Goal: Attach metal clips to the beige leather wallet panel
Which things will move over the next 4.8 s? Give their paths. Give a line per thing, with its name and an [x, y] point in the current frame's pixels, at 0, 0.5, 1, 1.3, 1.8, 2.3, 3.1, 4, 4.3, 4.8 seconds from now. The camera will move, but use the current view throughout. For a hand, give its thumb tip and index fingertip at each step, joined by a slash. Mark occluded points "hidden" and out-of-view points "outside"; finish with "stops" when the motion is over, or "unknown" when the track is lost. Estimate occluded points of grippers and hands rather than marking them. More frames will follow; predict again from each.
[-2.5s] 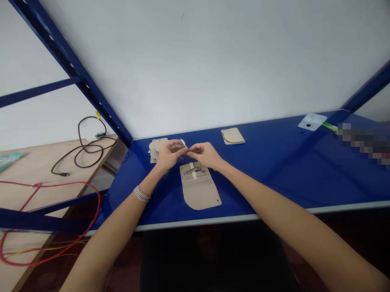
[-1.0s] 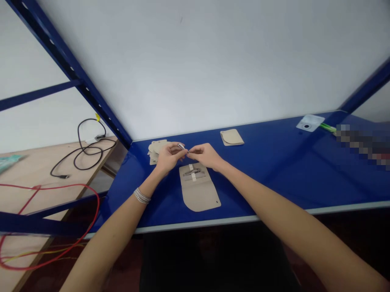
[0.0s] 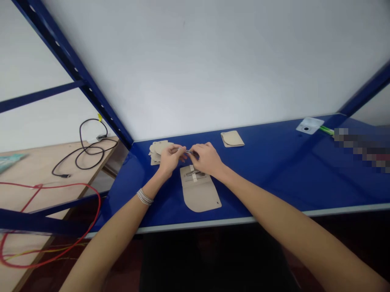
left hand: [187, 147]/[183, 149] [186, 156]/[189, 151] [186, 157]/[187, 157] [185, 157]/[186, 156] [184, 155]/[184, 155] [184, 154]/[183, 153] [186, 154]/[187, 154] [187, 153]/[190, 154] stops

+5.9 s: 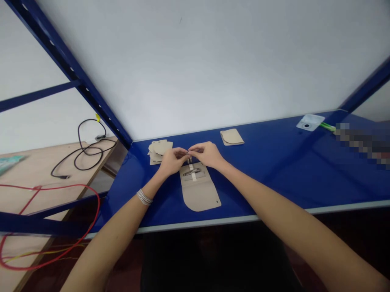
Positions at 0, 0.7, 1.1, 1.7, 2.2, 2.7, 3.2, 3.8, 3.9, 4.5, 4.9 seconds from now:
left hand: [192, 156]/[190, 155] [190, 152]/[187, 153] [187, 149]/[184, 149] [188, 150]/[185, 147] [188, 151]/[186, 148] [188, 151]/[186, 148] [186, 149]/[184, 147] [184, 149]/[187, 149] [183, 148]/[187, 148] [185, 149]/[187, 147] [189, 152]/[188, 148]
right hand: [190, 153]/[189, 152] [192, 151]/[188, 153] [187, 155]/[186, 159] [186, 157]/[188, 159] [187, 158]/[190, 161] [187, 158]/[188, 160] [189, 154]/[189, 152] [191, 147]/[191, 148] [191, 147]/[191, 148] [190, 151]/[190, 152] [193, 143]/[192, 146]

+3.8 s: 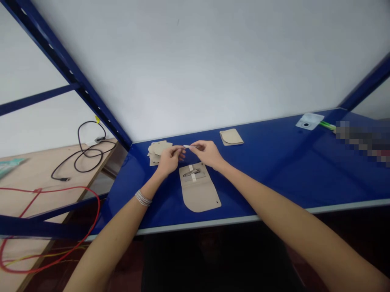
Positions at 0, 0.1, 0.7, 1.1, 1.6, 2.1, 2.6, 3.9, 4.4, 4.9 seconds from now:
left hand: [183, 150]/[186, 149] [183, 149]/[186, 149] [184, 149]/[186, 148] [189, 152]/[187, 148] [190, 154]/[189, 148] [190, 156]/[188, 148] [188, 158]/[188, 147] [191, 153]/[188, 146] stops

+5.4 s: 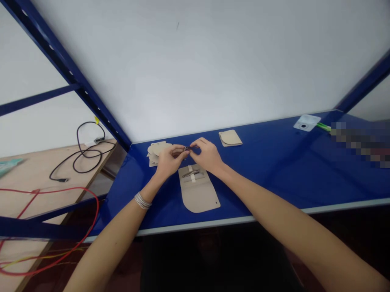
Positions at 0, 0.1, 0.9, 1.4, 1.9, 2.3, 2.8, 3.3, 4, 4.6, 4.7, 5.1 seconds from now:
left hand: [189, 153]/[187, 150] [189, 153]/[187, 150] [190, 154]/[188, 153] [188, 155]/[186, 154] [189, 156]/[187, 156] stops
right hand: [191, 150]/[191, 148] [191, 150]/[191, 148] [191, 151]/[191, 149] [191, 152]/[189, 150] [190, 154]/[187, 152] [189, 155]/[187, 152] [189, 155]/[187, 152] [191, 157]/[188, 155] [189, 153]/[193, 150] [190, 153]/[187, 151] [190, 153]/[188, 151] [189, 153]/[191, 152]

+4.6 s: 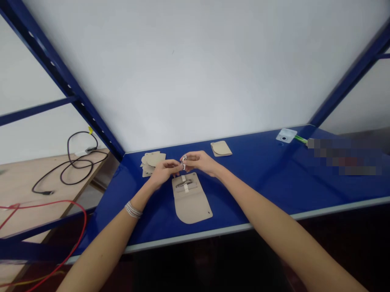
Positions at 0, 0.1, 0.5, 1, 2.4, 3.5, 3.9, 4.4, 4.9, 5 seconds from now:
open beige leather wallet panel: [191, 198] [191, 198] [191, 198] [191, 198] [191, 199] [183, 189] [186, 189] [186, 190] [186, 193] [185, 194]
silver metal nail clipper: [184, 163] [183, 162] [183, 162] [186, 160] [189, 174] [184, 169] [183, 170] [182, 171] stops
left hand: [183, 167]/[182, 169] [182, 165]/[180, 168] [183, 165]/[181, 167] [183, 165]/[184, 167] [181, 180]/[177, 179] [178, 165]/[179, 168] [181, 165]/[180, 168] [181, 166]/[180, 169] [183, 166]/[182, 169] [184, 168]/[182, 171]
right hand: [184, 163]/[181, 161] [184, 163]/[182, 161] [183, 163]/[185, 162] [182, 161]/[186, 161] [188, 173]/[189, 173] [183, 171]/[181, 167] [182, 172]/[177, 167] [181, 172]/[177, 171] [183, 171]/[177, 164] [184, 168]/[178, 162]

